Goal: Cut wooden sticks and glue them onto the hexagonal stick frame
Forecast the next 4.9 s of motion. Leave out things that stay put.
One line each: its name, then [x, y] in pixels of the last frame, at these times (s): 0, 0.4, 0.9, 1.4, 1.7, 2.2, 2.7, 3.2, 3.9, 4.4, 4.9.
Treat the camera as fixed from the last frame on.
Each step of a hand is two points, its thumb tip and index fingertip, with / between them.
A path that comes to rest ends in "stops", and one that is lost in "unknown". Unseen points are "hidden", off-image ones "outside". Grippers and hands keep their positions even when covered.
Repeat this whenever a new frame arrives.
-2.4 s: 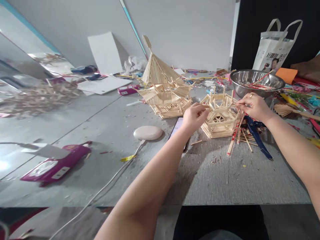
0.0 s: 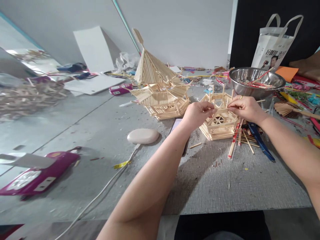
long wooden stick: [233, 107] [232, 107] [233, 107] [233, 107] [232, 107] [233, 107] [233, 107] [232, 108] [242, 124] [249, 122] [241, 114]
blue cutting pliers: [257, 133] [257, 133] [257, 133] [257, 133] [257, 133] [257, 133] [257, 133] [257, 133] [257, 133] [257, 133] [258, 125]
left hand: [215, 111]/[215, 113] [215, 111]/[215, 112] [212, 112]/[215, 112] [213, 113]/[214, 111] [213, 114]/[214, 111] [214, 115]/[214, 111] [213, 114]/[214, 112] [209, 109]/[210, 109] [232, 128]/[228, 131] [225, 133]/[226, 136] [222, 125]/[224, 127]
right hand: [226, 110]/[227, 112] [227, 110]/[226, 111] [227, 110]/[227, 111] [227, 110]/[226, 110] [227, 110]/[226, 111] [227, 110]/[226, 111] [228, 110]/[227, 111] [229, 109]/[227, 111] [236, 129]/[231, 128] [263, 126]/[261, 121] [257, 134]/[260, 135]

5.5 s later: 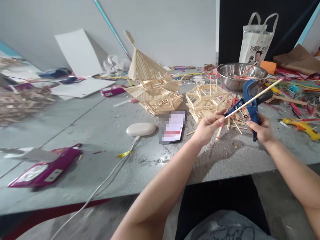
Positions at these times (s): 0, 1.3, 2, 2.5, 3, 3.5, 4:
long wooden stick: [251, 100] [238, 96] [236, 100] hidden hidden hidden hidden
blue cutting pliers: [250, 107] [232, 122] [233, 124] [240, 134] [239, 134] [244, 136] [243, 135]
left hand: [225, 120]/[228, 123] [223, 117]/[221, 124] [220, 118]/[220, 125] [228, 123]/[226, 130] [227, 124]/[225, 130] [227, 124]/[226, 131] [225, 122]/[224, 129]
right hand: [246, 122]/[249, 122] [237, 132]/[234, 116] [239, 135]/[233, 126] [244, 143]/[244, 143] [241, 144]/[243, 145] [241, 147]/[245, 144] [246, 147]/[242, 145]

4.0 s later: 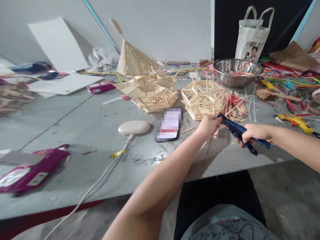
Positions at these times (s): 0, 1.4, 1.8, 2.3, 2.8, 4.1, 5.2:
long wooden stick: hidden hidden hidden hidden hidden [229, 100] [240, 108]
blue cutting pliers: [240, 131] [236, 131] [234, 131] [235, 132] [239, 130] [243, 120] [231, 108]
right hand: [243, 143]/[239, 141] [238, 141]/[236, 139] [236, 142]/[239, 142] [237, 144]/[239, 142] [244, 141]/[236, 136] [248, 130]/[239, 121] [227, 120]/[223, 118]

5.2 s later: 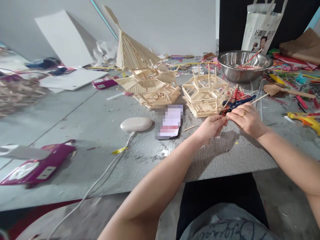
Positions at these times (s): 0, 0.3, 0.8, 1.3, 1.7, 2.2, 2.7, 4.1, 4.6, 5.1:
long wooden stick: [246, 106] [250, 111] [248, 115] [246, 117] [249, 114] [242, 118] hidden [212, 89] [214, 85] [216, 83]
short wooden stick piece: hidden hidden hidden [224, 127] [205, 118] hidden hidden hidden hidden [189, 121]
left hand: [227, 118]/[225, 125] [229, 118]/[225, 126] [232, 128]/[223, 134] [233, 131]/[223, 138] [205, 121]/[204, 126] [191, 128]/[193, 127] [205, 123]/[203, 121] [202, 103]/[204, 101] [202, 94]/[204, 89] [204, 92]/[207, 88]
right hand: [232, 118]/[228, 116] [232, 120]/[229, 119] [232, 127]/[230, 129] [231, 130]/[230, 131] [236, 118]/[235, 119] [235, 122]/[229, 120] [236, 118]/[230, 113] [224, 85]/[220, 87] [222, 83]/[219, 84] [220, 81]/[219, 82]

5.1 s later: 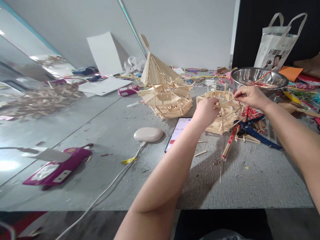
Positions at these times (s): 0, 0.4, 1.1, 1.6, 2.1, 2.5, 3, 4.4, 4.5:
left hand: [217, 109]/[221, 104] [215, 108]/[221, 107] [218, 104]/[218, 105] [218, 104]/[218, 105] [216, 107]/[219, 106] [217, 106]/[219, 108] [217, 105]/[219, 106] [219, 104]/[219, 106] [221, 102]/[221, 104]

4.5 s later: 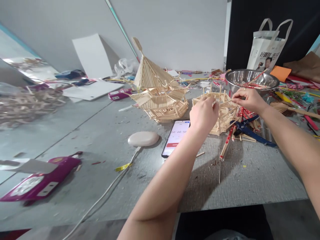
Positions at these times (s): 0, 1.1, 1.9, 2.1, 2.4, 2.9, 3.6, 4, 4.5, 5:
long wooden stick: [226, 101] [229, 117] [231, 127] [232, 127] [229, 121] [230, 120] [238, 136] [227, 128] [225, 127] [224, 126]
blue cutting pliers: [247, 129] [247, 129] [253, 121] [259, 121] [256, 118] [272, 112] [261, 123] [247, 122] [238, 128] [238, 129]
left hand: [216, 103]/[217, 105] [218, 111]/[223, 118] [227, 133]/[227, 138] [226, 132]/[227, 134] [224, 127]/[227, 122] [231, 128]/[228, 120] [241, 139]/[234, 147] [223, 130]/[223, 134] stops
right hand: [232, 100]/[232, 102] [240, 122]/[236, 122] [257, 126]/[257, 124] [262, 126]/[262, 123] [259, 125]/[258, 122] [274, 123]/[271, 118] [258, 126]/[240, 119] [243, 138]/[243, 117] [244, 142]/[237, 124] [246, 143]/[236, 126]

